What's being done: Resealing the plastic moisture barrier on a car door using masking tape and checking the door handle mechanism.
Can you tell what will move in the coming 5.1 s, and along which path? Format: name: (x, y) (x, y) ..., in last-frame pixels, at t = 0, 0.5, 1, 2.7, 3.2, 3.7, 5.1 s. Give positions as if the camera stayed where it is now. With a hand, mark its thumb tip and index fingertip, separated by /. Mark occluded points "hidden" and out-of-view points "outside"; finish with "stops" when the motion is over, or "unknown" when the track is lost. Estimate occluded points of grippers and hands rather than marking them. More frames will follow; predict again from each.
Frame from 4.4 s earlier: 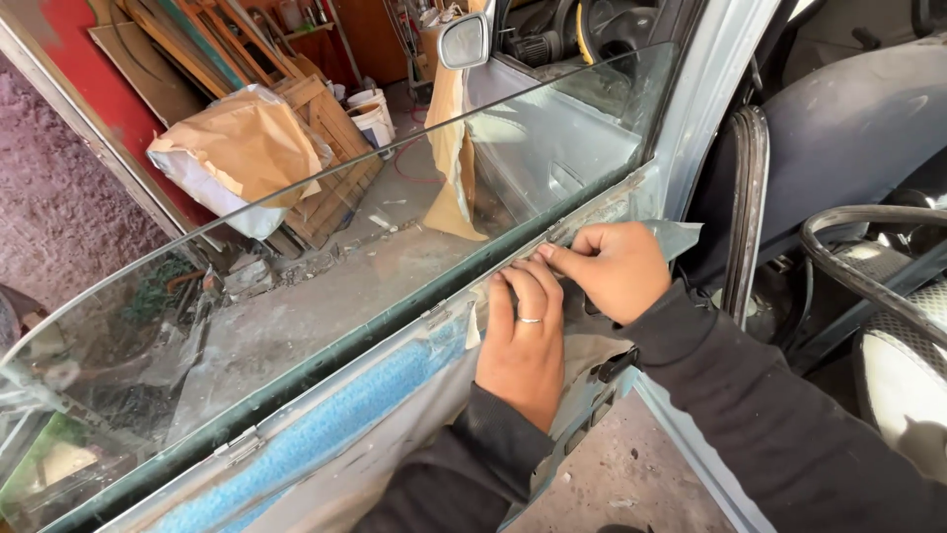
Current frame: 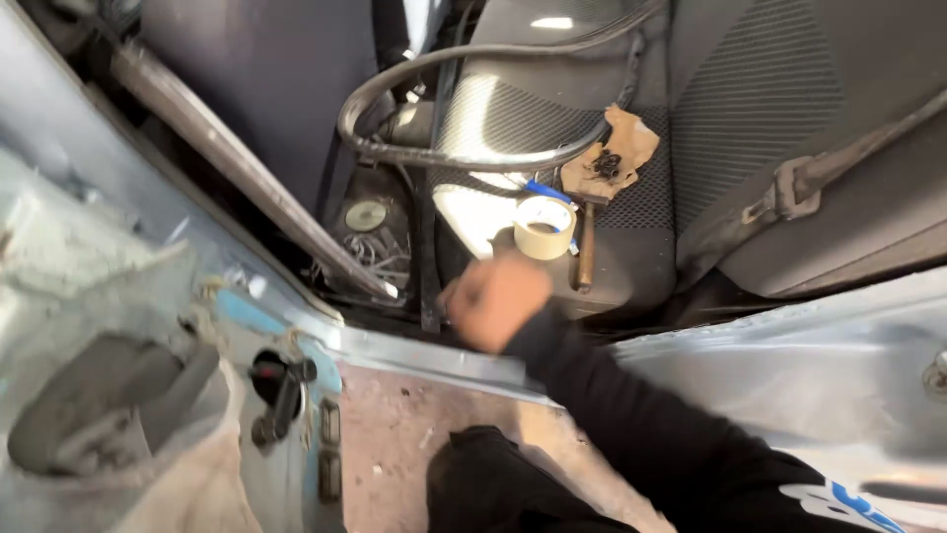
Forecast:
roll of masking tape: (545, 228) (447, 309) outside (534, 437) hidden hidden hidden
strip of masking tape: hidden hidden hidden hidden hidden outside (117, 80)
right hand: (461, 306)/(473, 293) (482, 355)/(484, 330) outside (583, 409)/(571, 408) (708, 309)/(687, 293) (545, 189)/(587, 130) (149, 282)/(190, 102)

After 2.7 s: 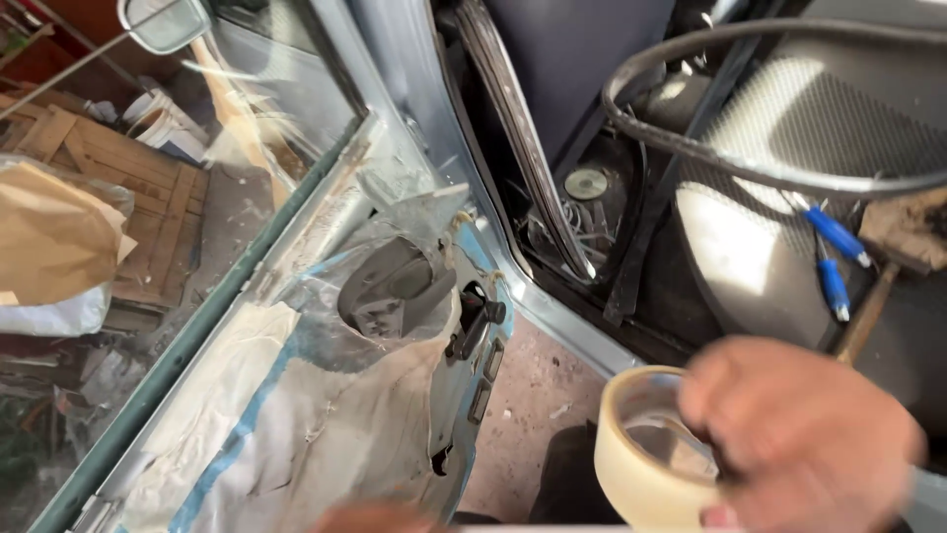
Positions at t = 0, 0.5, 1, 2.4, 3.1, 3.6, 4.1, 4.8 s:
strip of masking tape: hidden hidden (359, 516) (415, 19) (388, 44) (390, 67) (389, 65) (563, 58)
clear plastic moisture barrier sheet: (377, 296) (377, 296) (377, 296) (363, 269) (359, 265) (354, 265) (365, 241) (381, 267)
right hand: (730, 448)/(714, 441) outside/(940, 382) (777, 195)/(876, 134) (390, 188)/(458, 43) (393, 190)/(422, 54) (395, 190)/(418, 63) (388, 193)/(424, 63) (506, 169)/(595, 84)

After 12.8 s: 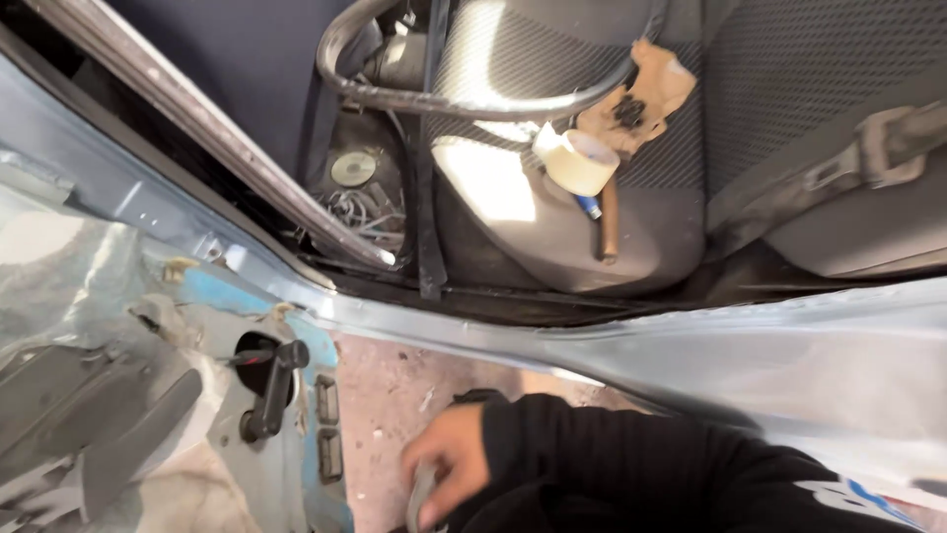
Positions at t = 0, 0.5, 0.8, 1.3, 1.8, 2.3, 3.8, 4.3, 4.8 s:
strip of masking tape: (422, 493) outside outside outside hidden hidden hidden hidden outside
right hand: (434, 512)/(415, 486) outside outside outside/(343, 476) outside (305, 531)/(272, 528) outside outside/(13, 435) (314, 529)/outside

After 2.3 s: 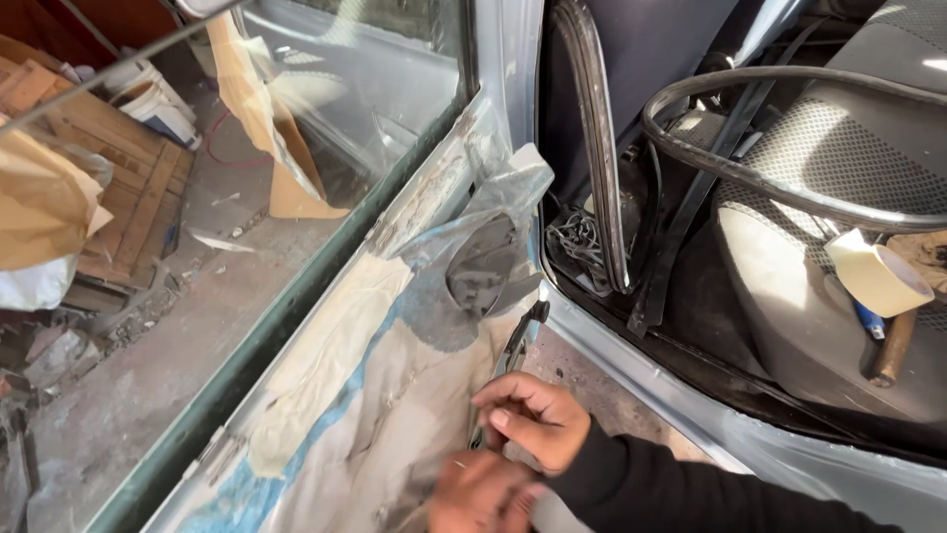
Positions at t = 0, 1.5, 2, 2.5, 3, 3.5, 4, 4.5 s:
strip of masking tape: hidden hidden hidden (505, 420) (547, 219) (522, 131) stops
clear plastic moisture barrier sheet: (471, 269) (471, 269) (471, 269) (471, 269) (471, 269) (439, 258) (435, 245) (440, 243)
left hand: (540, 485)/(533, 482) (523, 330)/(515, 292) unknown
right hand: (497, 420)/(480, 402) (493, 144)/(476, 127) (590, 223)/(522, 227) (538, 410)/(516, 395) (564, 200)/(553, 184) (487, 177)/(577, 76) (489, 170)/(579, 89) (484, 168)/(570, 83)

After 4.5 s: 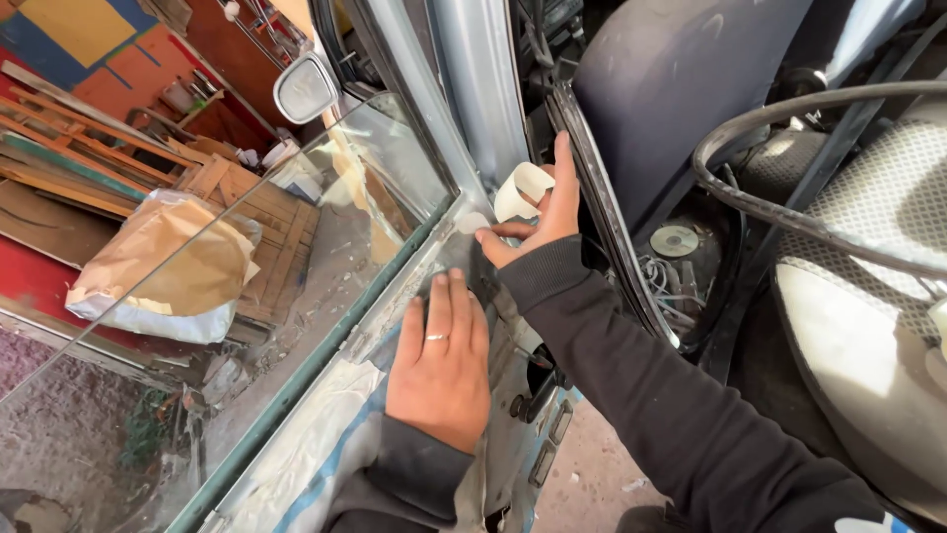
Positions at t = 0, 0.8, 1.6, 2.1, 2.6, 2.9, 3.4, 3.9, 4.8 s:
strip of masking tape: (522, 191) (542, 182) (542, 172) (516, 174) (514, 176) (516, 178) (506, 266) (464, 247) (463, 243)
clear plastic moisture barrier sheet: (444, 311) (456, 313) (466, 313) (468, 319) (442, 334) (439, 342) (430, 348) (427, 343) (428, 351)
left hand: (482, 344)/(467, 288) (484, 323)/(468, 282) (483, 269)/(470, 278) (461, 254)/(457, 267) (513, 337)/(459, 276) (513, 342)/(467, 276) (499, 329)/(476, 273) (497, 330)/(488, 274) (482, 324)/(469, 277)
right hand: (489, 232)/(563, 145) (516, 248)/(603, 162) (510, 223)/(611, 151) (490, 244)/(583, 151) (478, 253)/(567, 154) (476, 257)/(566, 153) (519, 268)/(506, 193) (470, 253)/(487, 199) (464, 245)/(491, 217)

